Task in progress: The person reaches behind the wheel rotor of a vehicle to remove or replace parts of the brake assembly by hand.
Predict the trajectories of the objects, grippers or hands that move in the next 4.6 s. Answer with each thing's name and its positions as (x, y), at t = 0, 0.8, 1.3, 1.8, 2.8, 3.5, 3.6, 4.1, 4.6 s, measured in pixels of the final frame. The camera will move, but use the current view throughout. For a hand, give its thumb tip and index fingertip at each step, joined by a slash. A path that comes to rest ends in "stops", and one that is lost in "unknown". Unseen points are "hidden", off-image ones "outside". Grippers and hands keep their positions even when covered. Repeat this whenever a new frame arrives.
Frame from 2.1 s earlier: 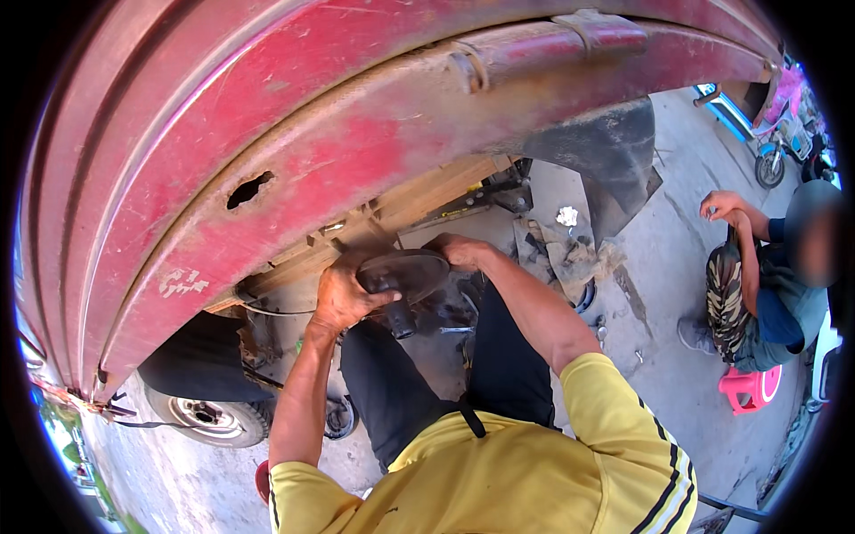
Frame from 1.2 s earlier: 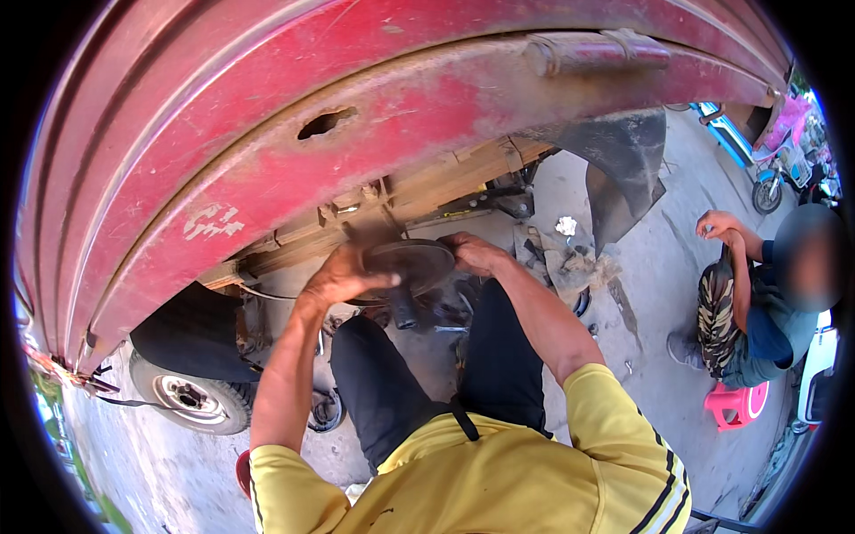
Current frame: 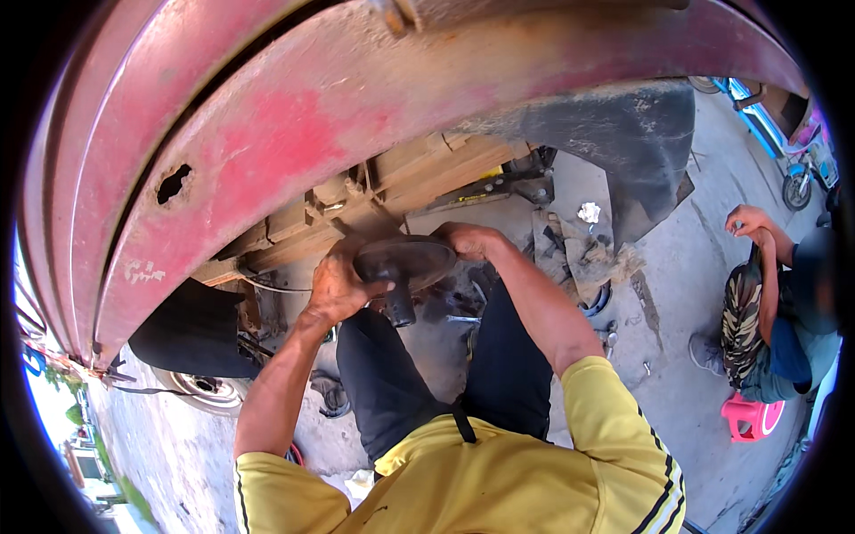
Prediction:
small metal wrench: hidden (478, 245) (423, 224) (412, 219) hidden (450, 220) (451, 218) (448, 218) (434, 221)
left hand: (388, 286)/(365, 242) (387, 289)/(368, 248) (390, 283)/(368, 244) (393, 283)/(375, 241) (402, 277)/(385, 235) (410, 277)/(390, 236) (409, 278)/(391, 236) (404, 277)/(384, 234) (398, 278)/(381, 240)
right hand: (432, 258)/(422, 256) (470, 239)/(467, 238) (435, 232)/(423, 227) (432, 224)/(414, 222) (367, 218)/(385, 202) (460, 201)/(457, 206) (455, 199)/(454, 204) (455, 204)/(455, 207) (440, 207)/(440, 209)

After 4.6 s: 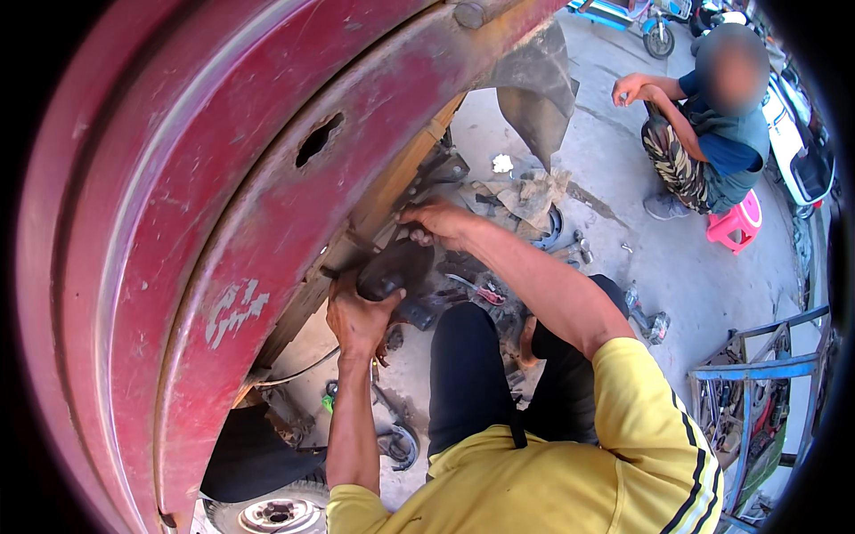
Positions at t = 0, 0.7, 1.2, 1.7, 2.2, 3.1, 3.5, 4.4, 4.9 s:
right hand: (395, 216)/(395, 219) (340, 277)/(344, 275) (377, 210)/(389, 214) (387, 218)/(391, 219) (339, 262)/(353, 259) (395, 213)/(395, 218) (391, 219)/(398, 220) (386, 220)/(393, 219) (395, 223)/(400, 216)

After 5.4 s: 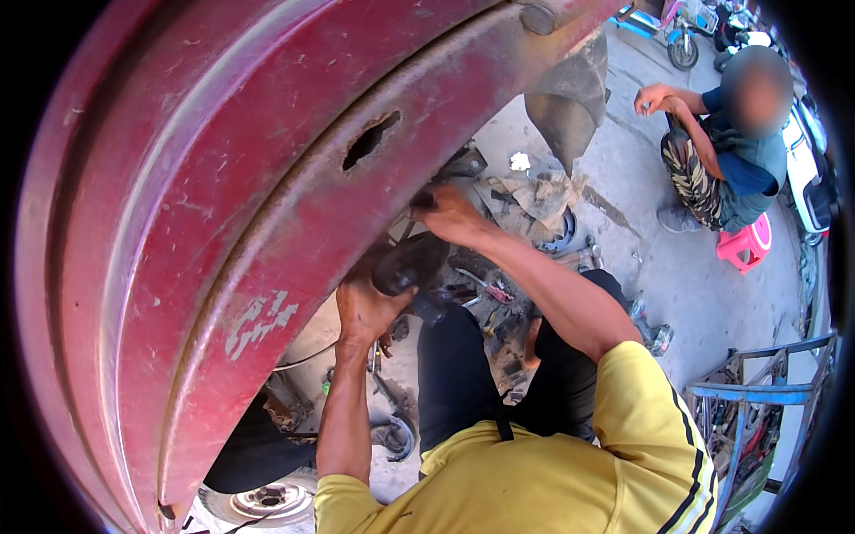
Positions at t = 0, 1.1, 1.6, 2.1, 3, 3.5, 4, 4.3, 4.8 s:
right hand: (405, 215)/(412, 203) (390, 211)/(402, 201) (416, 214)/(418, 216) (405, 221)/(417, 214) (365, 234)/(378, 222) (354, 244)/(369, 238) (412, 209)/(411, 209) (415, 212)/(415, 213) (407, 216)/(409, 214)

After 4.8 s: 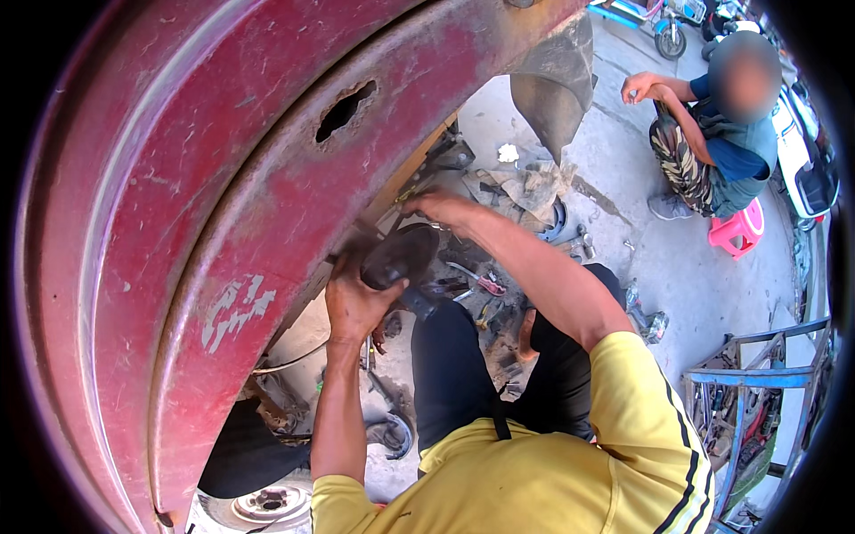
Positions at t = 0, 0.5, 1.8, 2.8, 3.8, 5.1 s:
left hand: (401, 283)/(377, 254) (402, 283)/(375, 253) (400, 280)/(371, 254) (404, 278)/(361, 240) (403, 283)/(370, 255) (406, 284)/(371, 252)
right hand: (399, 207)/(400, 206) (400, 213)/(400, 213) (382, 207)/(395, 209) (393, 210)/(397, 213) (408, 221)/(403, 214) (397, 213)/(398, 196)

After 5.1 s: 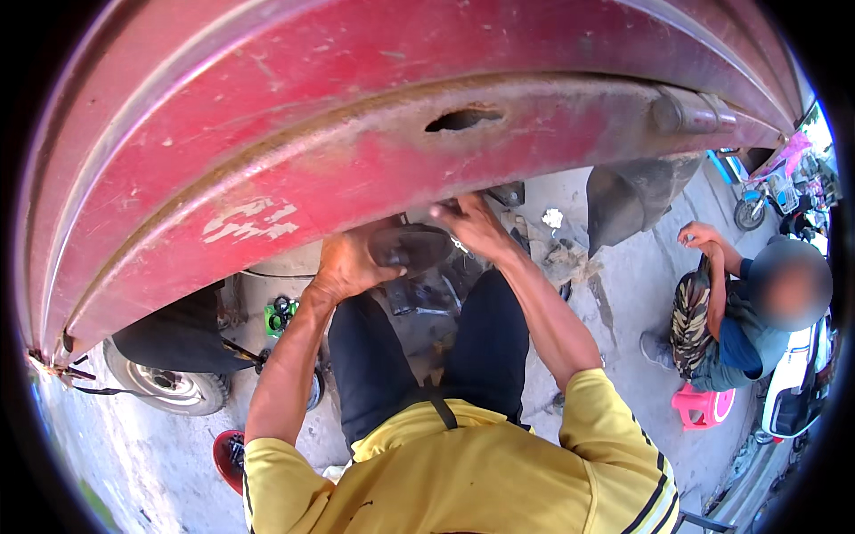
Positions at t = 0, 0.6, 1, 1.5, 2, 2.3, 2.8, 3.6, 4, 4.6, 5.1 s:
small metal wrench: (438, 214) (430, 212) (424, 211) (417, 210) (419, 209) (424, 205) (423, 206) (404, 217) hidden hidden hidden
right hand: (428, 210)/(437, 195) (378, 209)/(377, 205) (389, 193)/(394, 187) (427, 208)/(422, 208) (425, 218)/(421, 212) (430, 214)/(428, 208) (426, 224)/(421, 224) (407, 209)/(417, 188) (404, 205)/(416, 190) (390, 206)/(386, 187) (376, 200)/(368, 183)

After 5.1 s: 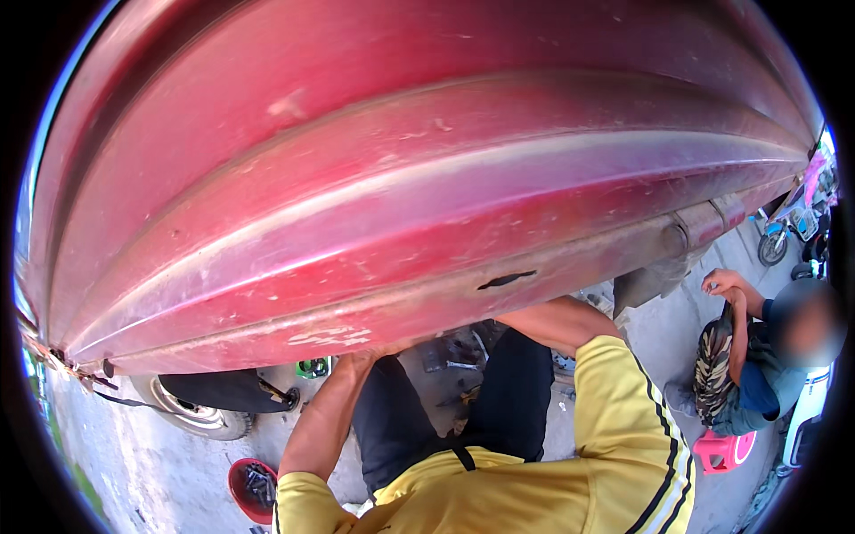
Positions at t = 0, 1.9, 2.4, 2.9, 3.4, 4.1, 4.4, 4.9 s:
small metal wrench: hidden (460, 266) (451, 266) (457, 280) (461, 271) (457, 271) (455, 270) (479, 267)
left hand: (440, 332)/(433, 294) (436, 330)/(416, 288) (437, 332)/(414, 288) (434, 328)/(415, 287) (436, 330)/(421, 289) (439, 331)/(424, 286) (438, 330)/(422, 286) (440, 329)/(428, 293)
right hand: (423, 262)/(416, 244) (470, 272)/(469, 272) (459, 262)/(460, 265) (465, 276)/(468, 282) (462, 280)/(462, 281) (460, 275)/(469, 269) (457, 273)/(468, 262) (493, 277)/(493, 252)

